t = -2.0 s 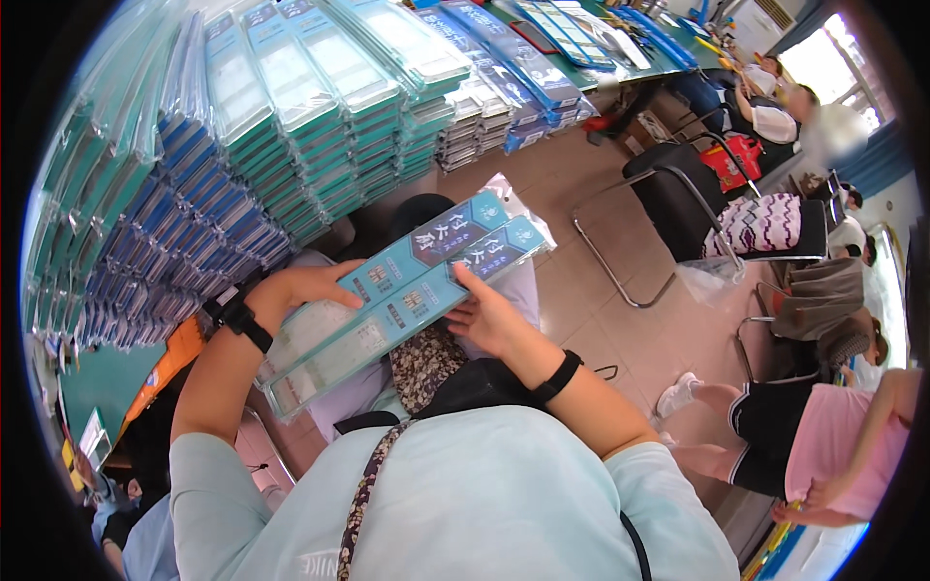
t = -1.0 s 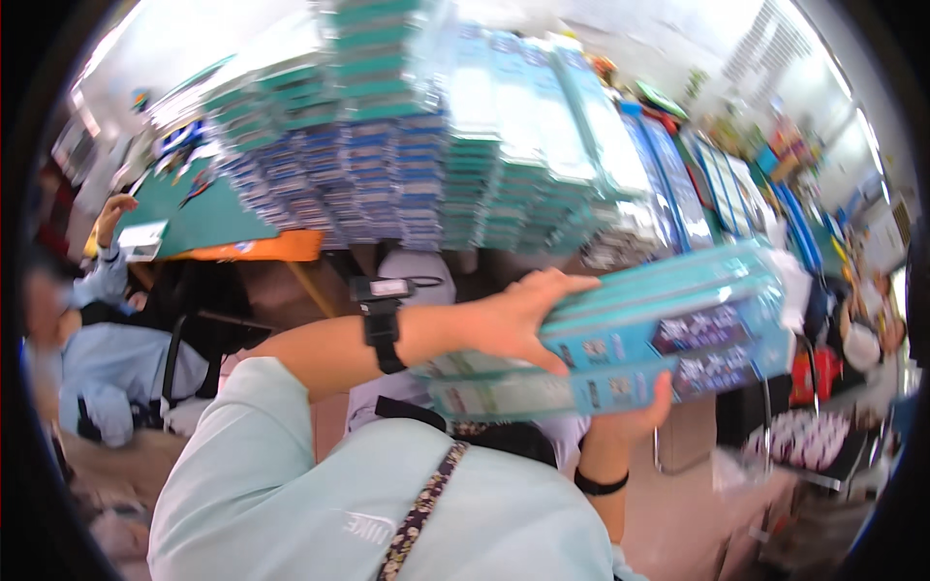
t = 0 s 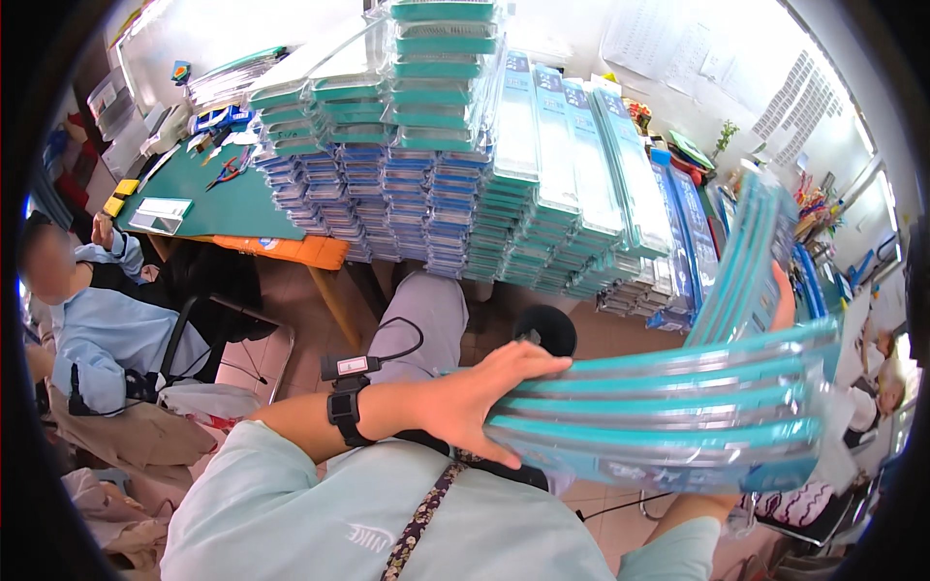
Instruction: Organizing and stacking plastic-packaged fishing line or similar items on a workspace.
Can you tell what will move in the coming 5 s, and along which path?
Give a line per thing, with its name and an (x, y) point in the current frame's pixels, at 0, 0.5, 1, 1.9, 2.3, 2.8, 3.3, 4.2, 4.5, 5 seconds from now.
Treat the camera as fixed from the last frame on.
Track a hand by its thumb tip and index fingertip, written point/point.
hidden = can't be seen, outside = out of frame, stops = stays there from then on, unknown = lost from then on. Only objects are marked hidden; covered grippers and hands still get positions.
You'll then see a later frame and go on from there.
bundle of teal fishing line packs: (744, 269) (688, 225) (663, 197) (670, 207) stops
bundle of teal fishing line packs: (668, 414) (656, 422) (647, 388) (676, 355) (705, 376) (752, 314) (694, 253) (691, 263) (690, 266) (688, 246)
left hand: (514, 466)/(571, 361) (503, 460)/(568, 363) (507, 436)/(565, 343) (544, 410)/(597, 311) (625, 431)/(666, 319) (571, 373)/(594, 296) (513, 361)/(526, 337) (505, 359)/(518, 347) (505, 361)/(518, 353) (491, 364)/(502, 359)
right hand: (777, 274)/(748, 266) (678, 152)/(661, 158) (647, 130)/(625, 134) (785, 336)/(774, 316) (709, 405)/(706, 379) (770, 293)/(789, 272) (685, 190)/(667, 195) (724, 246)/(691, 239) (717, 336)/(704, 305) (704, 289)/(695, 280)

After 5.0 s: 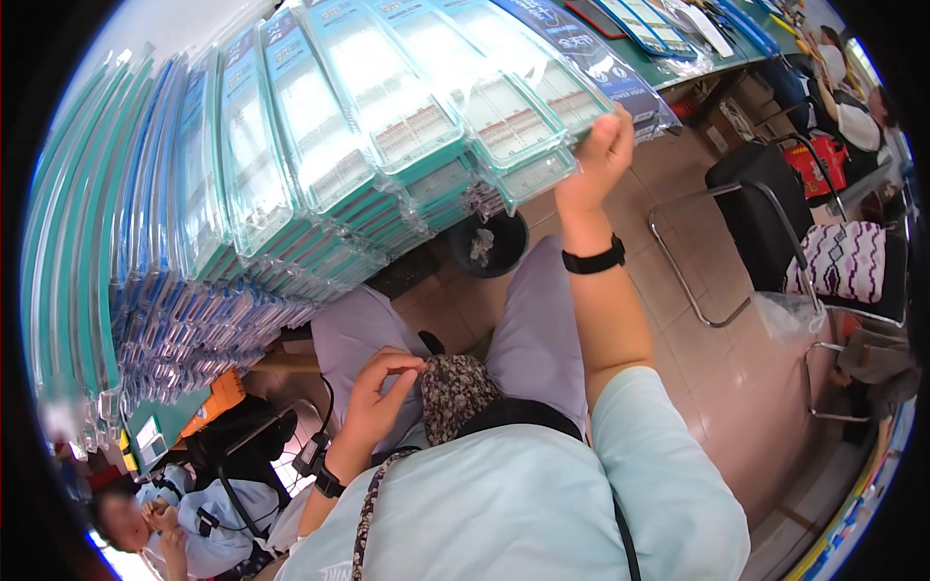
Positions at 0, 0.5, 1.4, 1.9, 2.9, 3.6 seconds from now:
stack of teal fishing line packs: (381, 80) (381, 80) (381, 80) (381, 80) (381, 80) (442, 135)
left hand: (414, 375)/(419, 363) (415, 374)/(423, 365) (432, 376)/(439, 369) (439, 380)/(445, 372) (429, 379)/(434, 370) (413, 284)/(463, 266)
right hand: (606, 115)/(588, 103) (596, 181)/(643, 103) (525, 106)/(530, 73) (524, 131)/(565, 96) (461, 181)/(400, 165) (515, 291)/(490, 300)

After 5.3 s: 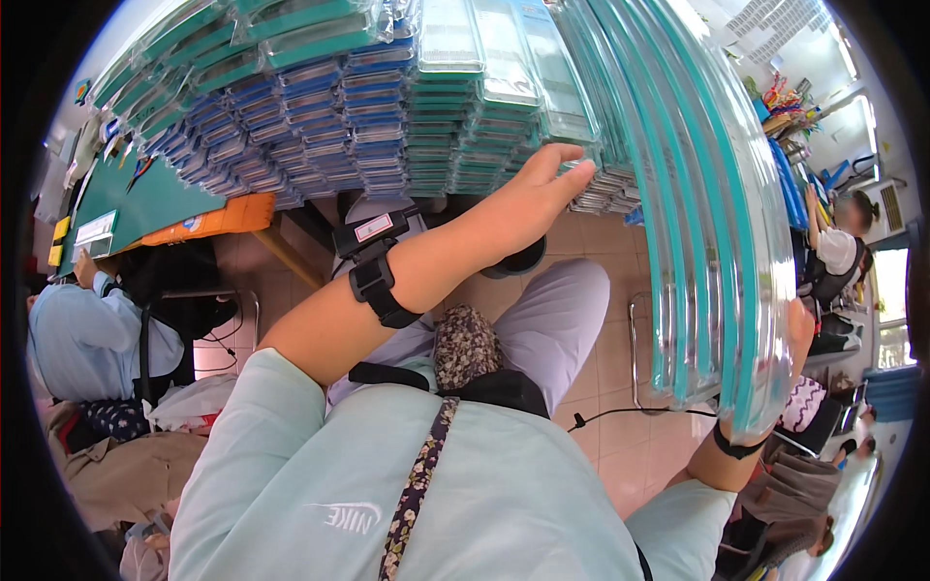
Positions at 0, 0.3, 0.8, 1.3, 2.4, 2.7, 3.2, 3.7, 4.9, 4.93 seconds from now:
stack of teal fishing line packs: (697, 203) (683, 184) (654, 229) (628, 261) (557, 190) (537, 191) (493, 186) (524, 197) (557, 203) (551, 205)
single teal fishing line pack: hidden hidden (685, 334) (743, 367) (753, 222) (714, 152) (655, 96) (686, 129) stops
left hand: (590, 166)/(584, 157) (659, 236)/(627, 197) (648, 344)/(616, 214) (646, 346)/(615, 216) (583, 329)/(557, 176) (540, 326)/(512, 170) (510, 301)/(471, 155) (533, 303)/(501, 162) (557, 395)/(546, 193) (554, 393)/(544, 192)
right hand: (770, 309)/(736, 288) (689, 383)/(649, 310) (598, 407)/(609, 330) (684, 425)/(689, 385) (774, 272)/(763, 234) (732, 150)/(718, 132) (673, 94)/(668, 87) (772, 125)/(760, 105) (571, 440)/(567, 342) (570, 442)/(567, 345)

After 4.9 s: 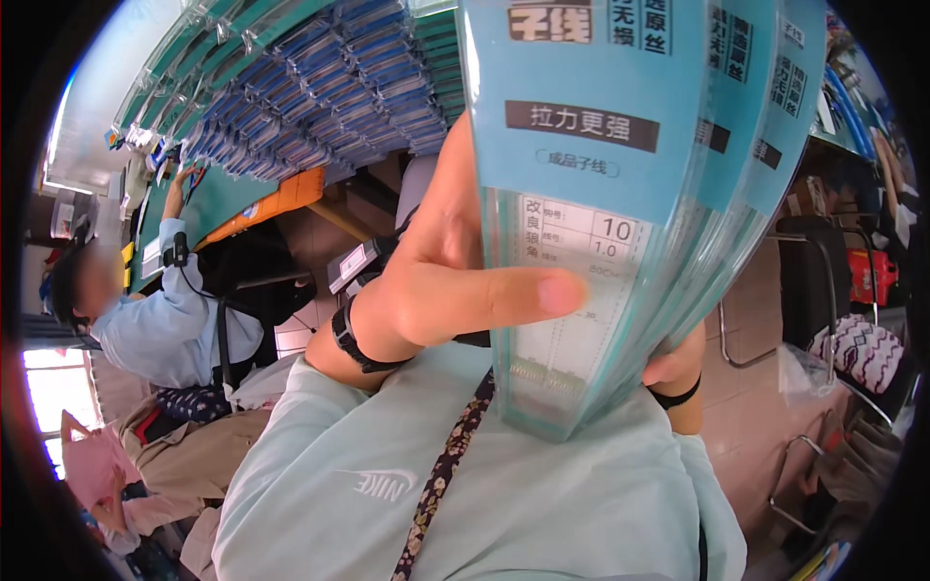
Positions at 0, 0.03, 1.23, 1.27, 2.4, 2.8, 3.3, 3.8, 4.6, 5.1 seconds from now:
stack of teal fishing line packs: (596, 123) (590, 126) (452, 110) (412, 111) (85, 262) (94, 236) (101, 251) (105, 257) (57, 327) (80, 272)
single teal fishing line pack: (777, 145) (772, 145) (830, 100) (835, 94) hidden hidden hidden hidden hidden hidden
single teal fishing line pack: hidden hidden hidden hidden hidden hidden hidden hidden (44, 240) (88, 149)
left hand: (568, 294)/(531, 80) (566, 292)/(529, 81) (472, 381)/(526, 198) (460, 381)/(511, 195) (157, 387)/(82, 232) (173, 335)/(110, 225) (170, 362)/(124, 229) (145, 346)/(123, 232) (69, 359)/(43, 294) unknown
right hand: (629, 377)/(620, 264) (628, 380)/(620, 266) (730, 319)/(736, 212) (747, 308)/(753, 209) unknown

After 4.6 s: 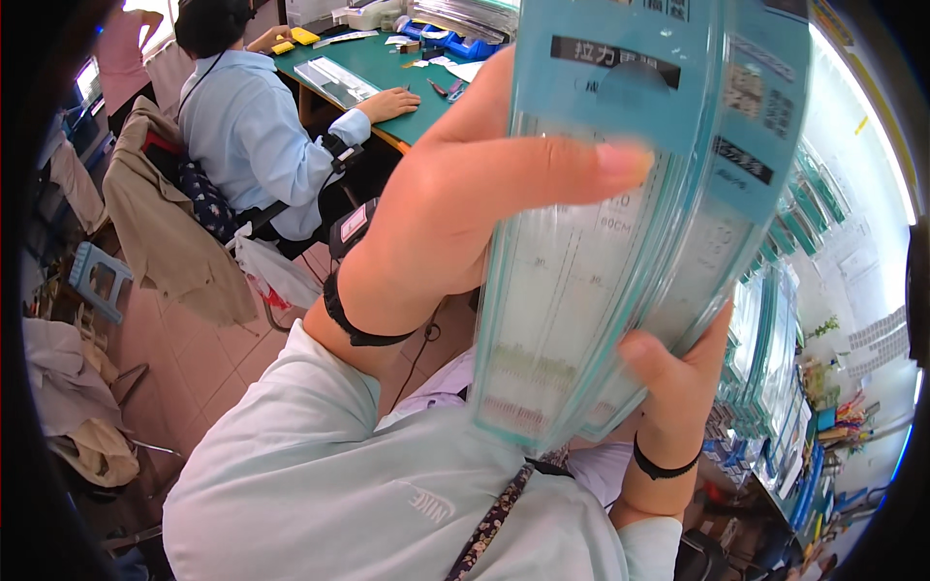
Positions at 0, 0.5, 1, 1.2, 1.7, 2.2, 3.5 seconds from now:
stack of teal fishing line packs: (603, 131) (501, 68) (630, 84) (644, 95) (632, 90) (625, 83) (494, 35)
single teal fishing line pack: (734, 189) (756, 247) (772, 215) (758, 231) (714, 211) (767, 165) hidden
left hand: (587, 173)/(603, 68) outside (688, 37)/(685, 44) (693, 39)/(696, 55) (702, 72)/(682, 69) (675, 53)/(670, 56) (627, 31)/(635, 20)
right hand: (618, 339)/(684, 232) (814, 211)/(761, 159) (814, 164)/(736, 128) (812, 183)/(732, 149) (813, 309)/(770, 232) (703, 239)/(741, 196) (673, 102)/(678, 97)

